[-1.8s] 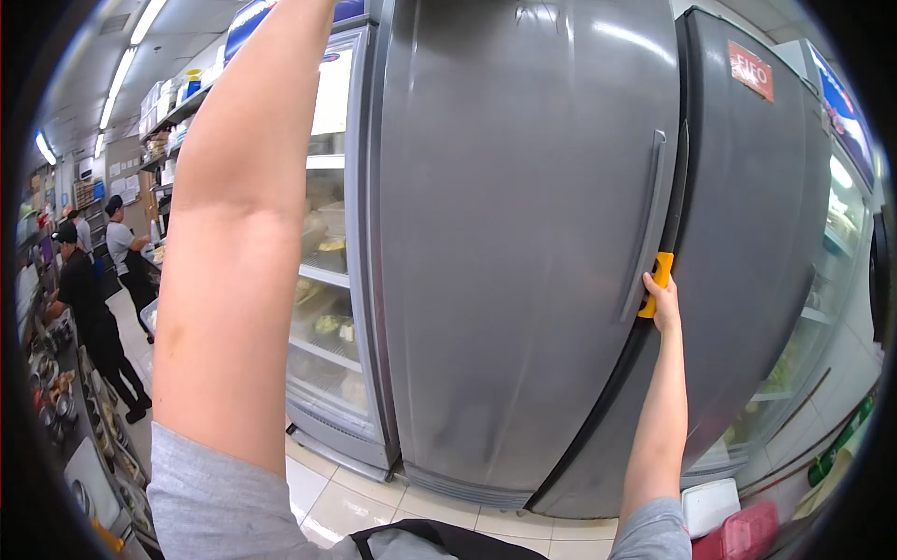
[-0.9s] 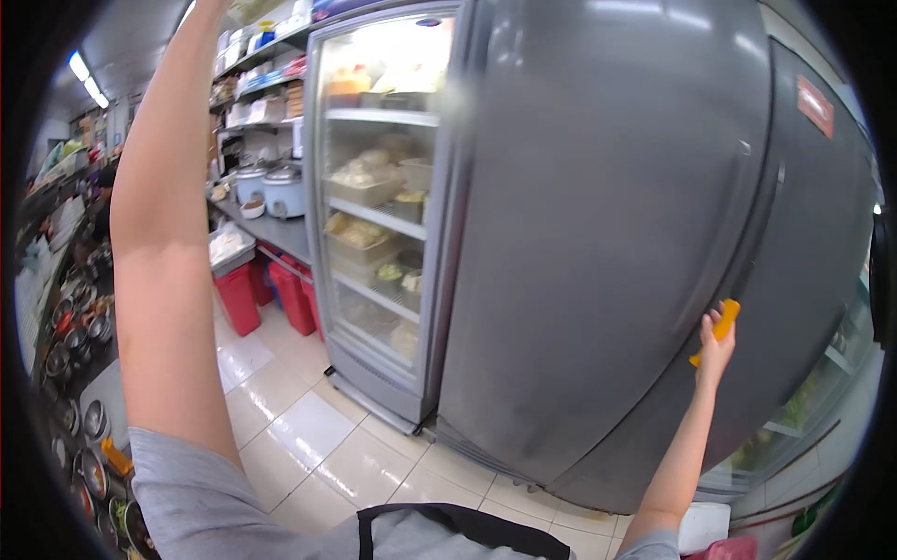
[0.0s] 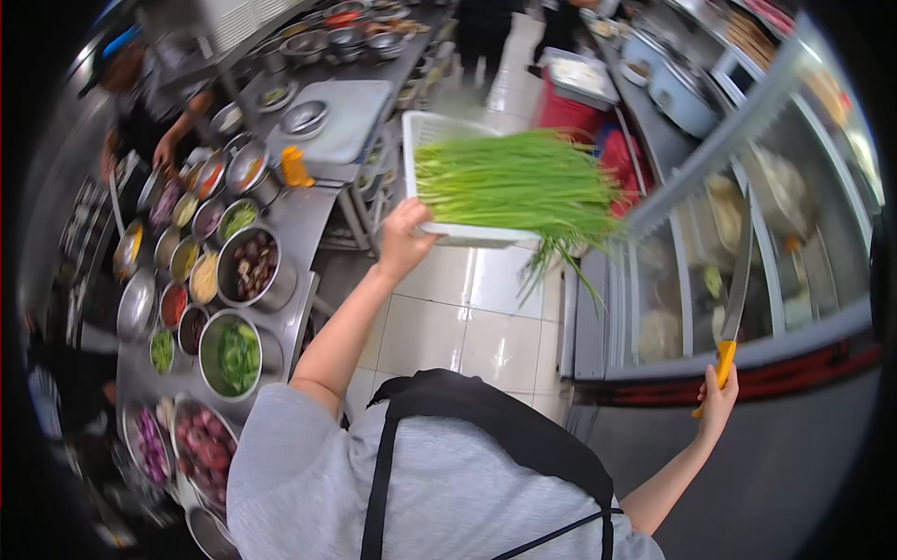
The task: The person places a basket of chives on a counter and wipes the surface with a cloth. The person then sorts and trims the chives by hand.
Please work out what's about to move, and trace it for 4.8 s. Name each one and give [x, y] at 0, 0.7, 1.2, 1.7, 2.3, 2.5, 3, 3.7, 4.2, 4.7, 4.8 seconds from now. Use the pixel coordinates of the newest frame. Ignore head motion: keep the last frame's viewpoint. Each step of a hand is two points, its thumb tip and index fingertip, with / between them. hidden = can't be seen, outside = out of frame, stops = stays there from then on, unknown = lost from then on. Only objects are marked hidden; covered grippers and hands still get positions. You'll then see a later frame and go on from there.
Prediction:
yellow-handled knife: [734, 311] [356, 155] [299, 166] [314, 145] hidden hidden hidden hidden hidden hidden hidden
white plastic basket of chives: [488, 182] [407, 189] [377, 167] [445, 83] [560, 89] [573, 82] [622, 88] [695, 141] [707, 129] [706, 139] [707, 139]
left hand: [442, 231]/[428, 222] [400, 252]/[392, 245] [387, 221]/[379, 212] [428, 151]/[424, 143] [513, 95]/[515, 88] [528, 85]/[530, 79] [586, 72]/[590, 68] [659, 93]/[664, 90] [683, 116]/[687, 116] [690, 136]/[694, 139] [691, 136]/[695, 138]
right hand: [712, 365]/[716, 357] [389, 142]/[379, 137] [303, 141]/[302, 140] [509, 95]/[520, 87] [590, 109]/[589, 115] [587, 107]/[587, 110] [654, 129]/[657, 133] [700, 176]/[699, 178] [677, 137]/[676, 142] [689, 153]/[692, 159] [686, 149]/[690, 155]

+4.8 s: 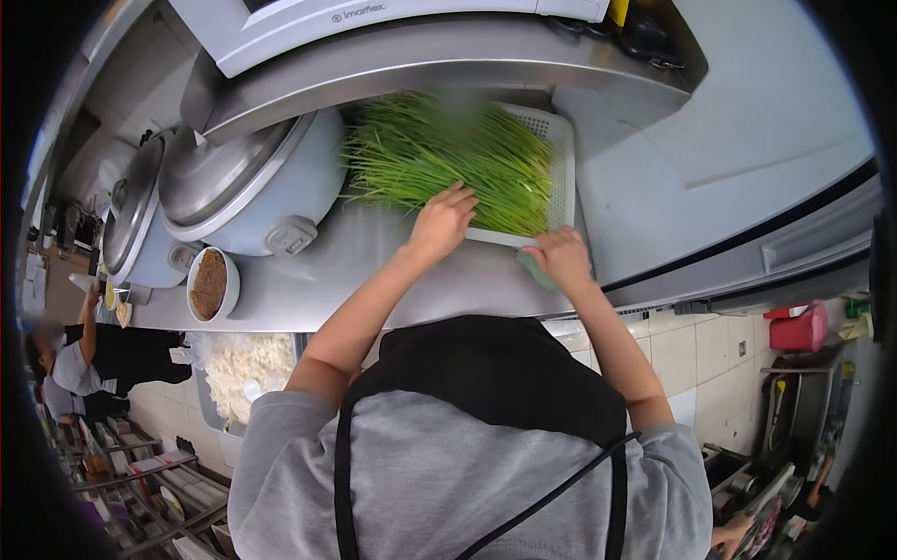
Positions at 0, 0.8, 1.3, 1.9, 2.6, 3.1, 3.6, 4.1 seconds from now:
white plastic basket of chives: [491, 171] [498, 177] [512, 178] stops
bunch of chives: hidden hidden [471, 174] [477, 172] [462, 134] [414, 200] [462, 239] [450, 237]
left hand: [472, 216]/[475, 203] [440, 214]/[415, 182] [473, 202]/[486, 198] [482, 189]/[503, 193] [479, 125]/[488, 108] [436, 205]/[434, 205] [485, 216]/[493, 219] [464, 207]/[475, 213]
right hand: [526, 250]/[539, 241] [549, 218]/[557, 213] [551, 244]/[562, 233] [551, 246]/[562, 235] [547, 250]/[557, 231] [533, 242]/[546, 213] [513, 192]/[510, 187] [533, 198]/[528, 194]

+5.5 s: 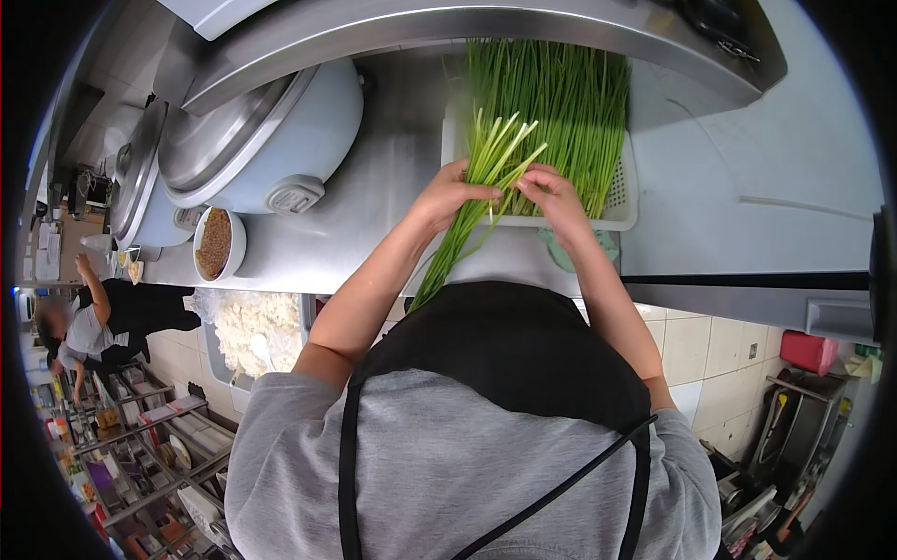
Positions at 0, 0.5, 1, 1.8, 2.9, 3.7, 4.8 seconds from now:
green cloth: [572, 251] [572, 251] [572, 251] [572, 251] [572, 251] [575, 247] [545, 234]
bunch of chives: [474, 204] [477, 203] [479, 203] hidden [446, 178] [446, 202] [426, 209]
right hand: [522, 182]/[516, 183] [514, 188]/[516, 191] [519, 189]/[518, 188] [633, 362]/[634, 355] [515, 260]/[523, 254] [589, 215]/[592, 213] [566, 244]/[568, 238]

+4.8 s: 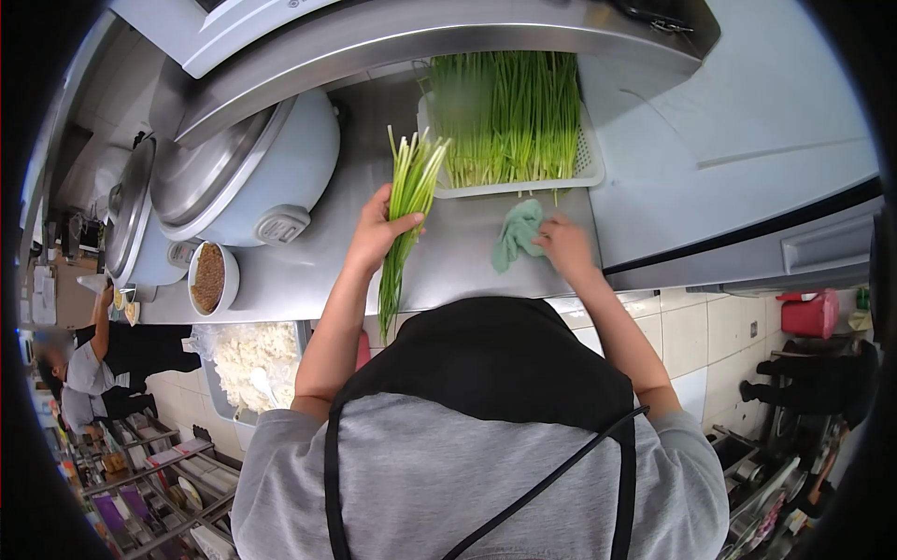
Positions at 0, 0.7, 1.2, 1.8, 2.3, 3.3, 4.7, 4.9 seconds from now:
green cloth: [520, 234] [472, 258] stops
bunch of chives: [404, 221] [462, 226] [459, 227] [454, 230] [448, 222] [350, 213] [373, 244] [373, 244]
left hand: [422, 216]/[415, 193] [478, 233]/[476, 207] [474, 236]/[474, 214] [475, 222]/[479, 202] [461, 215]/[469, 194] [376, 195]/[376, 182] [364, 210]/[362, 208] [362, 206]/[359, 206]
right hand: [543, 242]/[544, 236] [513, 185]/[518, 173] [536, 186]/[537, 179] [554, 218]/[555, 215] [571, 228]/[567, 219] [498, 206]/[493, 189] [458, 239]/[452, 226] [408, 234]/[405, 228]

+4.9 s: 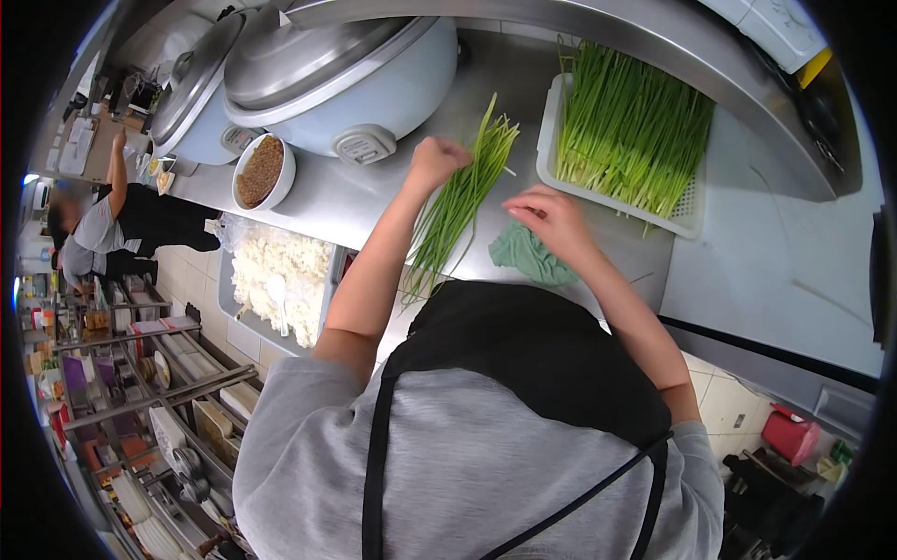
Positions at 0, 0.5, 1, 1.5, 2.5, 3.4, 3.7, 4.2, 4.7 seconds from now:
bunch of chives: [461, 200] [461, 200] [461, 200] [460, 200] [445, 182] [475, 190] stops
single chive stalk: hidden hidden hidden hidden hidden hidden [711, 152] [631, 172] [625, 175]
left hand: [464, 160]/[460, 158] [474, 167]/[468, 163] [459, 165]/[461, 163] [479, 164]/[446, 140] [461, 164]/[449, 138] [610, 190]/[616, 193] [652, 148]/[663, 144] [568, 81]/[575, 78] [575, 114]/[584, 110]
right hand: [515, 214]/[512, 206] [470, 199]/[476, 196] [487, 209]/[490, 207] [650, 288]/[655, 284] [658, 283]/[659, 276] [662, 285]/[671, 276] [668, 267]/[678, 252] [625, 175]/[631, 156] [608, 166]/[611, 149]

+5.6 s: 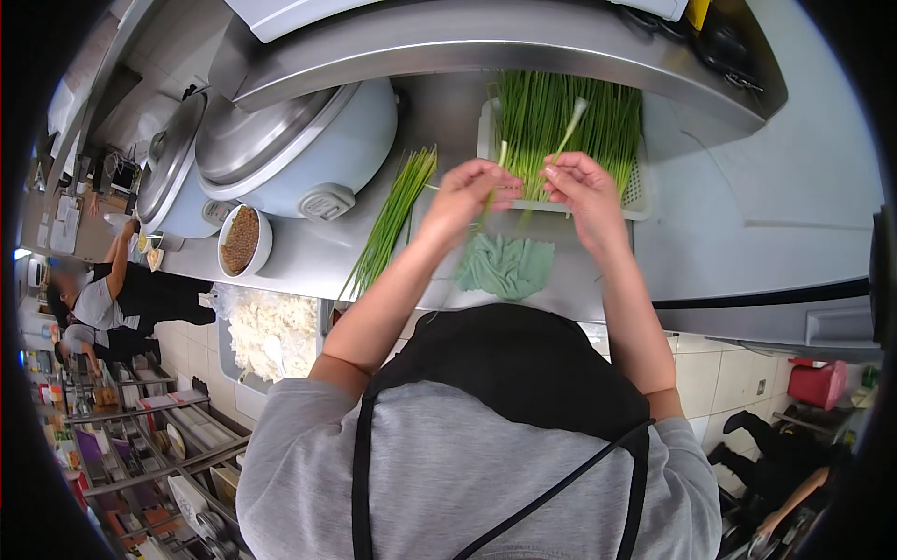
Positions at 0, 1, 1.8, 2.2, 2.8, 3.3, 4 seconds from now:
bunch of chives: [391, 218] [391, 218] [391, 218] [391, 218] [391, 218] [381, 193] [377, 168]
single chive stalk: [485, 210] [367, 219] [372, 208] hidden hidden hidden hidden
left hand: [500, 167]/[511, 173] [419, 173]/[413, 164] [508, 219]/[515, 208] [494, 141]/[504, 142] [435, 204]/[435, 201] [438, 208]/[429, 207] [439, 160]/[435, 149]
right hand: [552, 169]/[547, 164] [595, 265]/[597, 254] [560, 257]/[555, 246] [607, 283]/[617, 245] [588, 265]/[592, 238] [592, 276]/[596, 252] [583, 267]/[588, 243]

